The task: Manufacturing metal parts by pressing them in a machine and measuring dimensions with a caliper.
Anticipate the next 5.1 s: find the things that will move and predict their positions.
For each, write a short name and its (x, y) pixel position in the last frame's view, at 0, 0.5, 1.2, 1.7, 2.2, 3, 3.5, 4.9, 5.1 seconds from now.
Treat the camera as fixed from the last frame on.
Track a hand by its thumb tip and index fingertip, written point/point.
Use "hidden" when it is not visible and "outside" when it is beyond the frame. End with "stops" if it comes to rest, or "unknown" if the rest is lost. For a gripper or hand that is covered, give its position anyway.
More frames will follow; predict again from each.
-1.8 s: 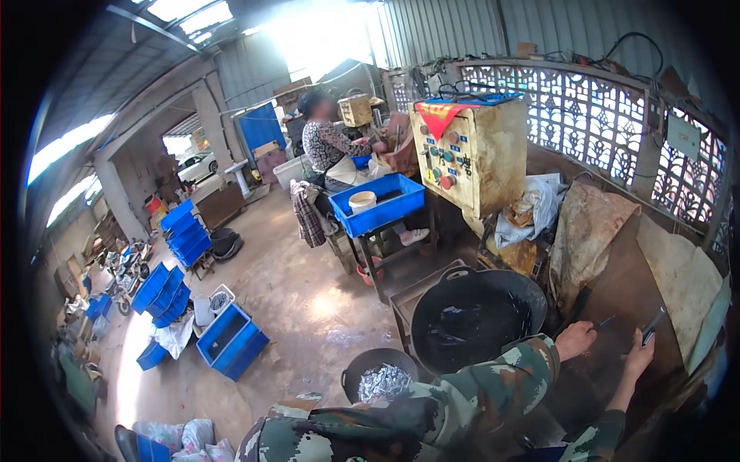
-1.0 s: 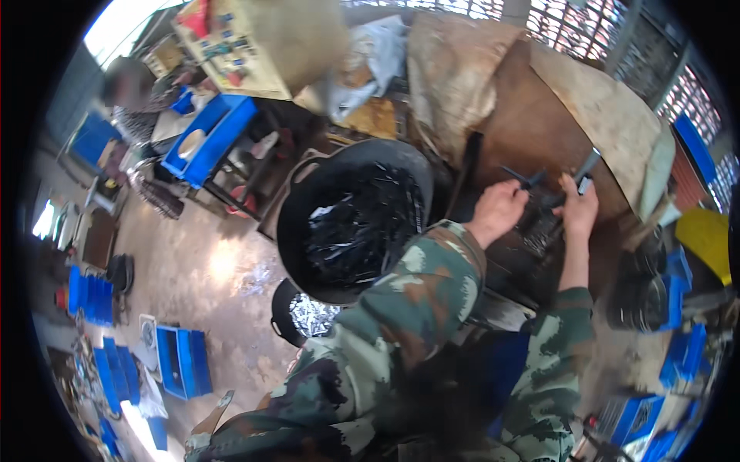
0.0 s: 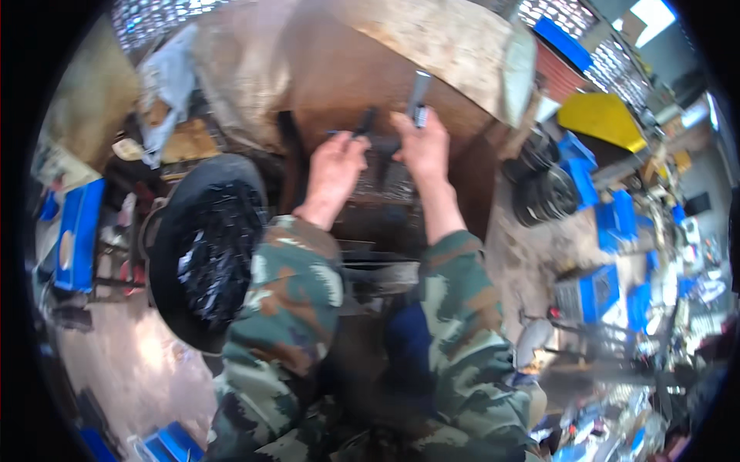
steel clamp lever handle: (417, 95) (415, 95) (422, 95) (419, 93) (443, 99) (438, 94) (445, 89) (446, 173) (423, 266)
bunch of flat metal plier blanks: (421, 117) (413, 117) (415, 115) (410, 109) (446, 120) (452, 112) (461, 104) (442, 182) (444, 183)
dark flat metal plier blank: (362, 126) (366, 123) (371, 126) (361, 122) (412, 126) (404, 119) (404, 116) (356, 119) (377, 132)
left hand: (370, 141)/(372, 148) (366, 139)/(372, 146) (365, 139)/(371, 142) (362, 133)/(367, 134) (405, 135)/(403, 142) (398, 130)/(397, 134) (400, 129)/(400, 133) (363, 131)/(362, 138) (377, 146)/(371, 152)
right hand: (402, 118)/(410, 120) (397, 119)/(407, 117) (402, 118)/(413, 120) (404, 122)/(412, 115) (419, 117)/(425, 124) (427, 110)/(427, 112) (434, 107)/(434, 108) (414, 188)/(416, 176) (409, 262)/(404, 242)

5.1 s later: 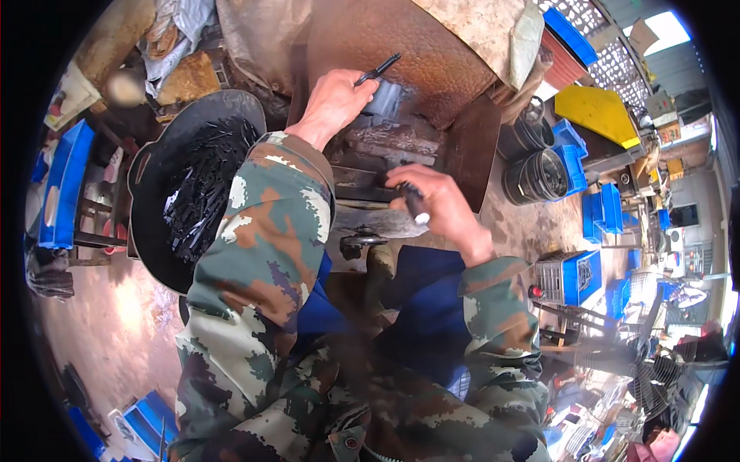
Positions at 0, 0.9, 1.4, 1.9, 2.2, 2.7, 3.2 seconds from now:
steel clamp lever handle: (414, 204) (395, 226) stops
bunch of flat metal plier blanks: (439, 126) (447, 132) (454, 131) (454, 137) (466, 147) (437, 173) hidden
dark flat metal plier blank: (375, 73) (386, 92) (389, 90) (366, 122) (371, 131) hidden hidden
curved flat metal plier blank: hidden (401, 100) (431, 114) (422, 135) (436, 139) hidden hidden
left hand: (373, 86)/(366, 93) (383, 110)/(379, 118) (385, 102)/(385, 113) (358, 129)/(359, 134) (360, 133)/(364, 132) (358, 80)/(357, 80) (361, 99)/(367, 108)
right hand: (397, 203)/(394, 182) (426, 126)/(421, 124) (437, 116)/(430, 118) (446, 125)/(435, 129) (463, 129)/(448, 134) (415, 173)/(410, 173) (401, 220)/(384, 200)

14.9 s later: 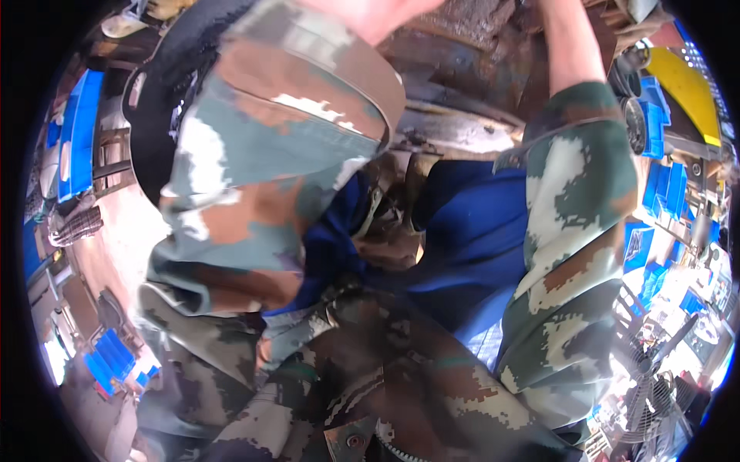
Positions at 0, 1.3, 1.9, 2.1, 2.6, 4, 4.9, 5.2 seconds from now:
steel clamp lever handle: hidden (488, 155) (488, 155) (488, 155) (488, 155) (488, 155) (573, 59) outside
bunch of flat metal plier blanks: hidden (534, 74) (569, 35) (572, 24) (576, 29) (579, 69) (595, 76) outside
dark flat metal plier blank: hidden hidden outside outside (530, 19) hidden hidden hidden
dark flat metal plier blank: hidden outside outside outside outside (450, 12) hidden hidden
right hand: outside (507, 81)/(496, 70) (554, 7)/(537, 1) outside (545, 1)/(536, 2) (556, 46)/(541, 55) (523, 54)/(530, 31) outside

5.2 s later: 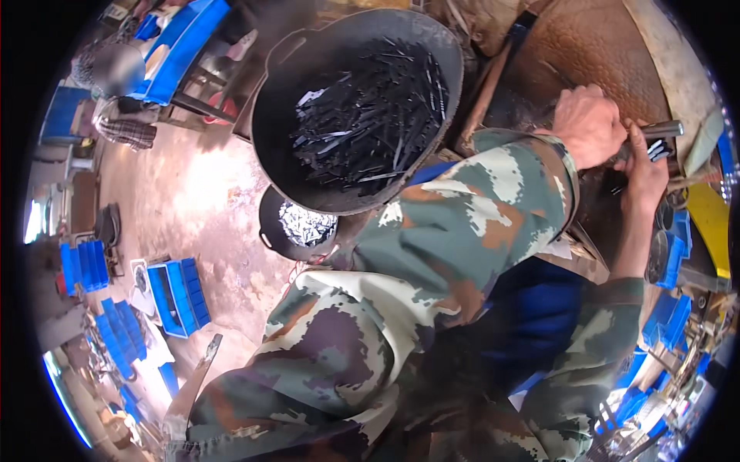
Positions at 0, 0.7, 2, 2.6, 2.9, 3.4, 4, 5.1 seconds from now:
steel clamp lever handle: (657, 131) (659, 103) (655, 98) (655, 95) (655, 97) (651, 102) (666, 106) (671, 99)
bunch of flat metal plier blanks: (656, 150) (658, 126) (649, 113) (649, 110) (647, 111) (646, 107) (635, 101) (642, 107)
dark flat metal plier blank: hidden hidden hidden (375, 89) (388, 85) (491, 54) (610, 80) (610, 76)
left hand: (617, 130)/(612, 127) (616, 114)/(612, 114) (365, 101)/(361, 94) (367, 105)/(361, 105) (374, 92)/(381, 100) (479, 59)/(486, 76) (603, 82)/(598, 91) (607, 89)/(604, 98)
right hand: (633, 125)/(635, 123) (641, 104)/(638, 104) (632, 93)/(630, 93) (631, 91)/(629, 90) (629, 92)/(627, 92) (628, 90)/(623, 93) (624, 90)/(630, 97) (631, 93)/(632, 100)

